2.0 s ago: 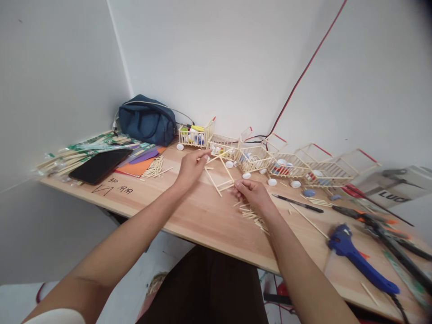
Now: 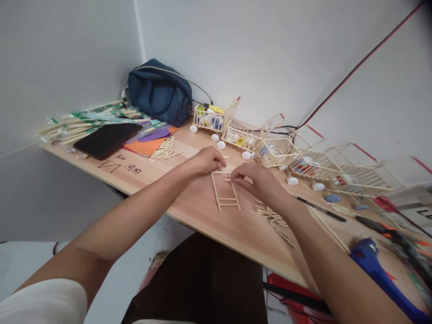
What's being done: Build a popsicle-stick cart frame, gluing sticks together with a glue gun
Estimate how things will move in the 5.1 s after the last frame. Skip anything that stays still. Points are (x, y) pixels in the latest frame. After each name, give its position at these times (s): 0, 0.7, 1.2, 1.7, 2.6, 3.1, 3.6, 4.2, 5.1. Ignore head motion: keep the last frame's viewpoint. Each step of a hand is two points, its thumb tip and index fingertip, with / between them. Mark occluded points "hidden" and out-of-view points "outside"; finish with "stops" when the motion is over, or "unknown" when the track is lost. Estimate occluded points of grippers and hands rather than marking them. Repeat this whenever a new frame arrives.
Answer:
left hand: (219, 166)/(227, 168) (218, 165)/(223, 171) (217, 165)/(225, 168) (216, 166)/(223, 171) (215, 167)/(224, 171) (217, 167)/(226, 170) (221, 170)/(225, 173) (217, 172)/(225, 177) (221, 175)/(226, 177)
right hand: (235, 178)/(234, 182) (223, 170)/(219, 173) (226, 178)/(225, 179) (225, 172)/(224, 173) (227, 172)/(227, 174) (227, 173)/(228, 176) (228, 173)/(229, 176) (228, 176)/(226, 172) (291, 195)/(286, 196)

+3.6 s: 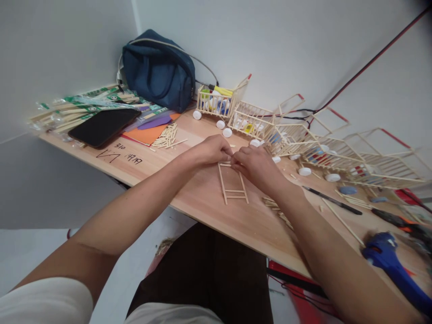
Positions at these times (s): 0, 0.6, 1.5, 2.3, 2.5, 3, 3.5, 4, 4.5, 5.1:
ladder-shaped wooden stick frame: (232, 183) (234, 188) (231, 187) (236, 190) (236, 190) (236, 191) (253, 176) (250, 171) (249, 178) (249, 181)
left hand: (227, 159)/(232, 162) (223, 162)/(232, 167) (227, 165)/(232, 167) (230, 167)/(238, 170) (230, 167)/(238, 170) (231, 168)/(237, 171) (252, 156)/(244, 158) (251, 156)/(243, 167) (255, 160)/(245, 172) (252, 162)/(246, 174)
right hand: (235, 162)/(236, 166) (234, 166)/(232, 162) (303, 185)/(297, 187) (243, 175)/(245, 186) (244, 176)/(248, 189) (245, 177)/(247, 190) (264, 166)/(258, 175) (293, 160)/(283, 166) (263, 160)/(257, 164) (263, 163)/(260, 174)

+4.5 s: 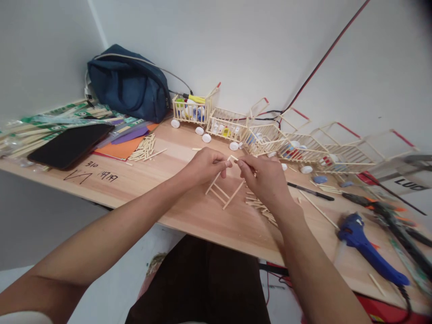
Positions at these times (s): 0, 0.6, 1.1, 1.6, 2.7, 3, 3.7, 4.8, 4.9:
ladder-shaped wooden stick frame: (226, 183) (227, 186) (226, 181) (225, 179) (221, 191) stops
left hand: (232, 164)/(225, 177) (230, 166)/(226, 178) (228, 164)/(223, 176) (226, 163)/(222, 175) (217, 173)/(216, 175) (213, 172)/(215, 177) (220, 170)/(225, 172) (221, 172)/(224, 175) (221, 172)/(224, 175)
right hand: (240, 163)/(236, 167) (240, 166)/(239, 177) (261, 152)/(247, 155) (247, 169)/(245, 180) (267, 189)/(268, 194) (240, 179)/(240, 182) (232, 179)/(238, 185) (268, 179)/(273, 183) (268, 179)/(271, 182)

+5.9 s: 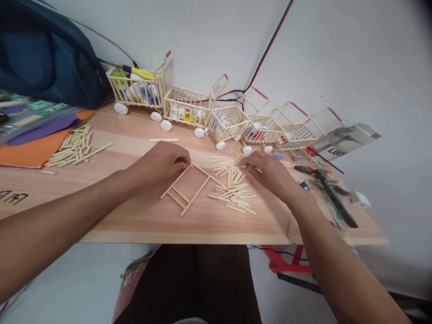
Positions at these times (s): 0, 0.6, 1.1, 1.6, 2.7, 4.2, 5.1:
short wooden stick: hidden (240, 161) (197, 170) (196, 172) (204, 162) (191, 154) (199, 153)
blue hot glue gun: (304, 185) (304, 185) (304, 185) (304, 185) (304, 185) (377, 192) (256, 166)
left hand: (187, 163)/(187, 169) (186, 162)/(187, 168) (183, 163)/(187, 168) (182, 163)/(188, 168) (201, 167)/(197, 174) (193, 158)/(195, 161) (195, 156)/(197, 160)
right hand: (247, 167)/(240, 166) (246, 165)/(246, 168) (205, 174)/(207, 179) (206, 175)/(209, 179) (207, 167)/(217, 176) (354, 198)/(353, 203) (247, 176)/(236, 180)

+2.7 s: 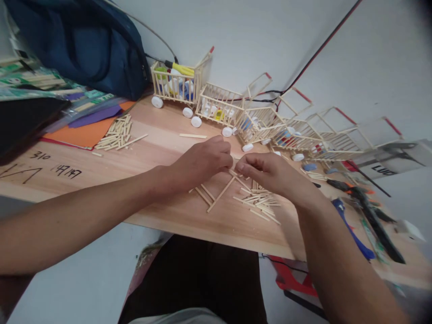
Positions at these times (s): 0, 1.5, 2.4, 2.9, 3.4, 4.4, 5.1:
short wooden stick: (235, 161) (222, 152) (232, 152) stops
blue hot glue gun: (351, 229) outside (304, 175) (293, 176) stops
left hand: (231, 167)/(225, 172) (224, 156)/(224, 159) (227, 155)/(228, 158) stops
right hand: (238, 167)/(246, 178) (417, 228)/(411, 233) (285, 183)/(267, 184) (277, 186)/(267, 204) (275, 185)/(270, 206) (274, 186)/(272, 212) (273, 187)/(273, 215)

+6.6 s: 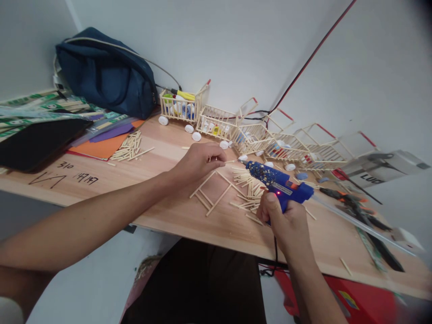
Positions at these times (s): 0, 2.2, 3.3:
short wooden stick: (229, 162) (226, 153) (225, 154)
blue hot glue gun: (279, 184) hidden (263, 194)
left hand: (225, 163)/(224, 167) (227, 149)/(223, 156) (227, 150)/(223, 156)

